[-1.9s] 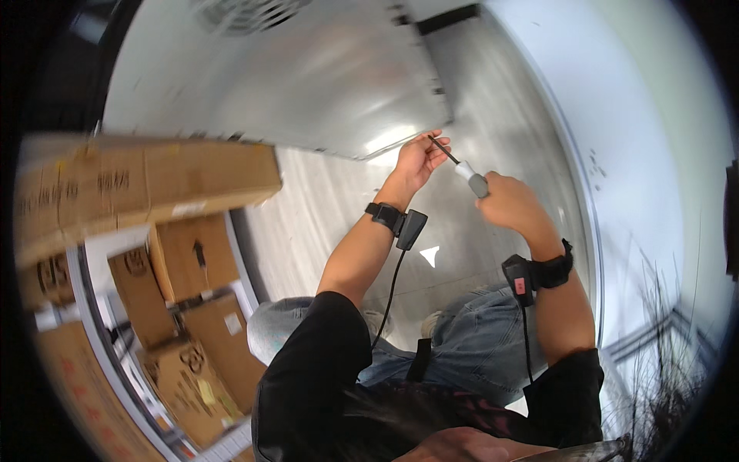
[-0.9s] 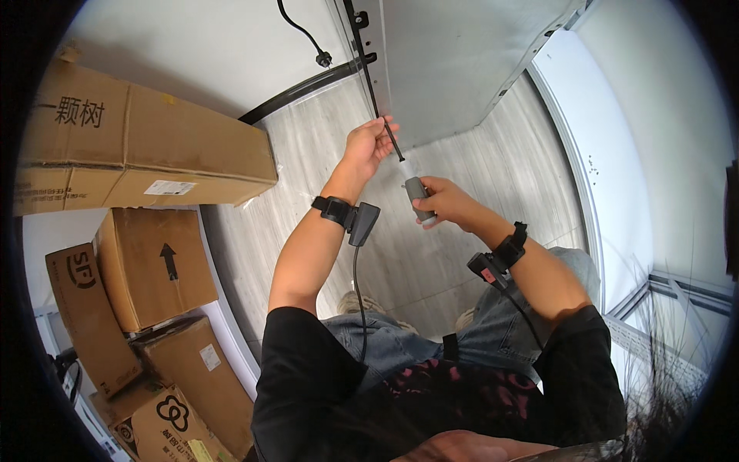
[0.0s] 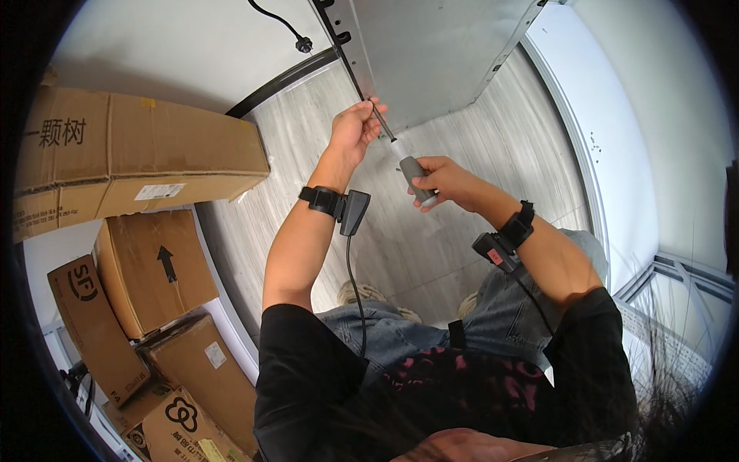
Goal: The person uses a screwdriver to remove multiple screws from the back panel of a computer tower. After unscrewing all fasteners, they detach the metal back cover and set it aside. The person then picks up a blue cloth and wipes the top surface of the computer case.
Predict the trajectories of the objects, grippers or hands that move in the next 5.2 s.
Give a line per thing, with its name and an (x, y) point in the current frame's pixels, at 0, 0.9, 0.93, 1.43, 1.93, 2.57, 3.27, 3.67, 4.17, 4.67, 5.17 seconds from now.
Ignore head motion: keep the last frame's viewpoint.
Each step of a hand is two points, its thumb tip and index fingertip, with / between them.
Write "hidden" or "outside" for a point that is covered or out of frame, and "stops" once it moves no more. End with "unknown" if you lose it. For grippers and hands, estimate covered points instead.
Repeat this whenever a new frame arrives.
grey and white screwdriver: (403, 156) (397, 160) stops
right hand: (413, 180)/(406, 178) (402, 192)/(402, 174) (402, 192)/(402, 174) (396, 195)/(401, 176) (389, 198)/(393, 178) stops

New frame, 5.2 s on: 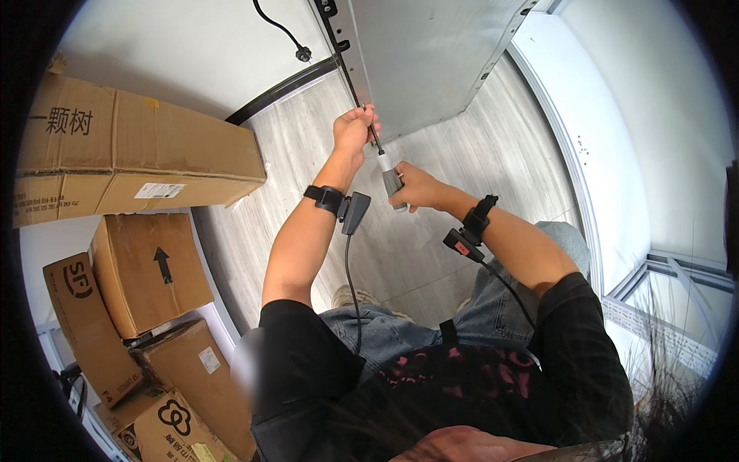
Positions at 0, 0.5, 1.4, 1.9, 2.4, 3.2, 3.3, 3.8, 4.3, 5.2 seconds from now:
grey and white screwdriver: (386, 165) (385, 164) (390, 164) (388, 164) (398, 164) (528, 161) (544, 164) (605, 170) (603, 168) (448, 154)
left hand: (370, 111)/(374, 109) (373, 113)/(375, 110) (364, 107)/(374, 110) (361, 108)/(373, 111) (368, 112)/(379, 110) (498, 109)/(503, 116) (518, 116)/(522, 123) (557, 135)/(551, 138) (551, 135)/(548, 135) (403, 128)/(415, 125)
right hand: (386, 201)/(396, 184) (385, 200)/(395, 185) (384, 202)/(400, 188) (382, 202)/(397, 188) (395, 199)/(407, 187) (539, 188)/(546, 179) (558, 190)/(564, 182) (608, 196)/(608, 194) (607, 194)/(606, 192) (465, 177)/(467, 165)

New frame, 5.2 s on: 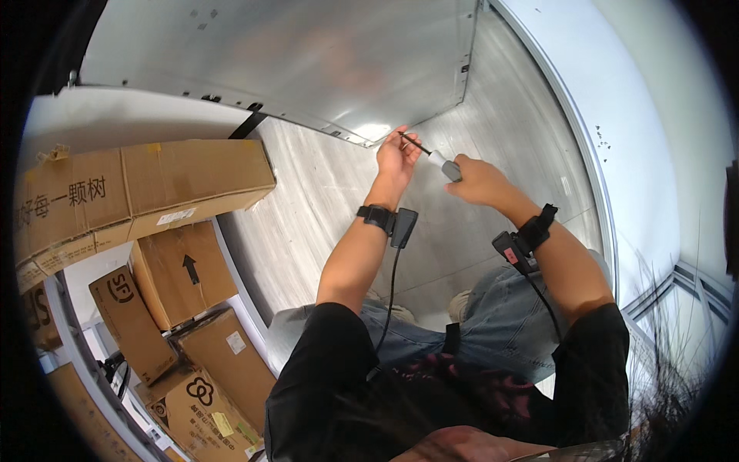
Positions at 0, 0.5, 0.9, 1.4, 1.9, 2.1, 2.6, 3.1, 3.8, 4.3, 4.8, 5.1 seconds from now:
grey and white screwdriver: (439, 159) (385, 180) (380, 183) stops
left hand: (393, 133)/(406, 128) (359, 143)/(366, 136) (357, 142)/(365, 135) (355, 141)/(363, 133) (356, 141)/(363, 135) (362, 139)/(362, 137) stops
right hand: (451, 188)/(458, 171) (395, 190)/(393, 195) (392, 193)/(386, 199) (396, 190)/(387, 198) (387, 191)/(387, 193) (383, 194)/(392, 191) (379, 207)/(383, 191) (379, 209)/(383, 193) (382, 211)/(387, 195) (383, 211)/(386, 192) (378, 214)/(381, 194) (377, 214)/(381, 195)

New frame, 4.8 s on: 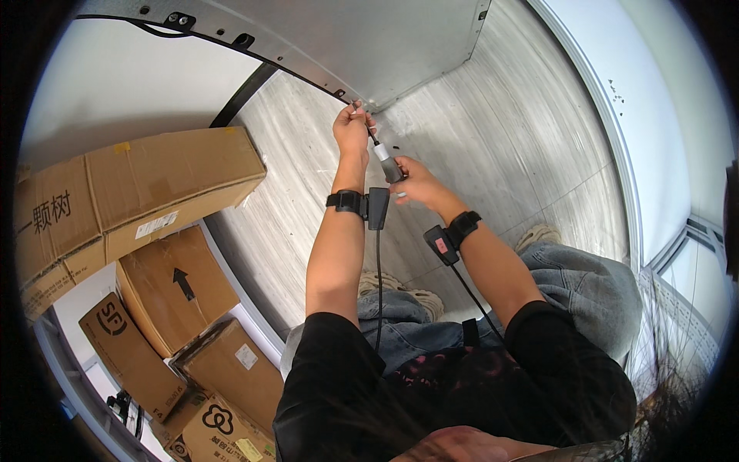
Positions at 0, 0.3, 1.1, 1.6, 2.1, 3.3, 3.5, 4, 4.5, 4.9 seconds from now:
grey and white screwdriver: (381, 151) (382, 152) (385, 151) (398, 153) (496, 152) (588, 133) (589, 134) (585, 133) (494, 122) (406, 157)
left hand: (364, 107)/(361, 102) (362, 107)/(361, 103) (362, 109)/(362, 103) (371, 106)/(374, 100) (466, 98)/(470, 98) (565, 82)/(561, 80) (566, 85)/(563, 81) (563, 85)/(561, 81) (470, 93)/(480, 93) (366, 130)/(374, 123)
right hand: (388, 189)/(388, 167) (387, 189)/(389, 168) (396, 184)/(396, 161) (403, 181)/(405, 163) (502, 173)/(505, 167) (588, 146)/(584, 148) (588, 147)/(586, 150) (584, 147)/(581, 148) (506, 138)/(503, 141) (422, 172)/(421, 172)

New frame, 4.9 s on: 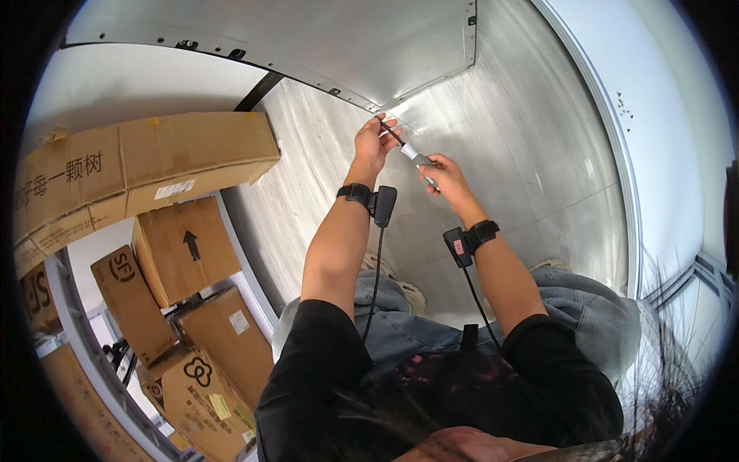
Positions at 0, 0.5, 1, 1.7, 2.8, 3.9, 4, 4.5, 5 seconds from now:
left hand: (375, 122)/(384, 115) (383, 117)/(389, 112) (378, 113)/(384, 109) (382, 112)/(387, 108) (387, 117)/(388, 117) (398, 125)/(399, 125) stops
right hand: (421, 166)/(422, 167) (423, 171)/(423, 171) (416, 167)/(410, 170) (424, 163)/(415, 171) (406, 175)/(416, 165) (411, 175)/(418, 164) (411, 175)/(418, 163) (407, 178)/(416, 160) (407, 179)/(415, 164)

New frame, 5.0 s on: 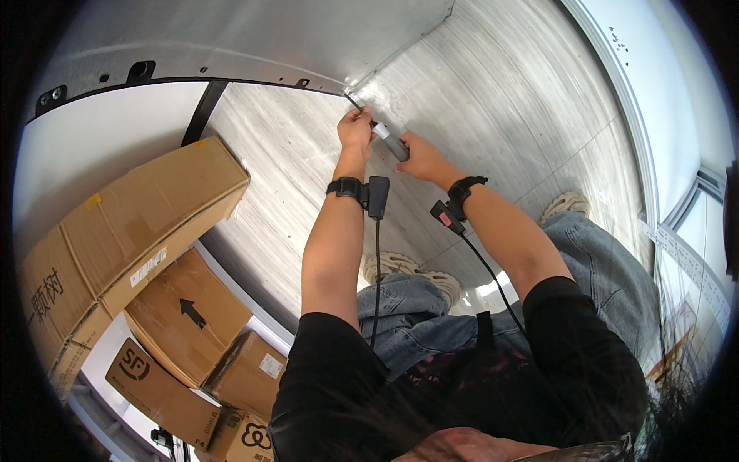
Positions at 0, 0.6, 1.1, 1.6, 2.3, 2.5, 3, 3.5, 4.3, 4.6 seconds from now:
grey and white screwdriver: (380, 131) (379, 133) (379, 135) (383, 131) (384, 134) (391, 135) (467, 95) (576, 17) (605, 80) (610, 78)
left hand: (367, 110)/(368, 109) (364, 109)/(366, 110) (363, 104)/(365, 107) (351, 99)/(353, 96) (343, 95)/(353, 95) (353, 95)/(363, 95) (422, 56)/(428, 64) outside/(550, 4) (589, 21)/(587, 18) (586, 20)/(584, 17)
right hand: (398, 166)/(401, 146) (394, 168)/(400, 152) (395, 171)/(401, 153) (396, 166)/(401, 150) (397, 166)/(401, 150) (404, 167)/(405, 151) (478, 129)/(473, 112) (575, 47)/(569, 36) (602, 103)/(604, 91) (607, 105)/(610, 91)

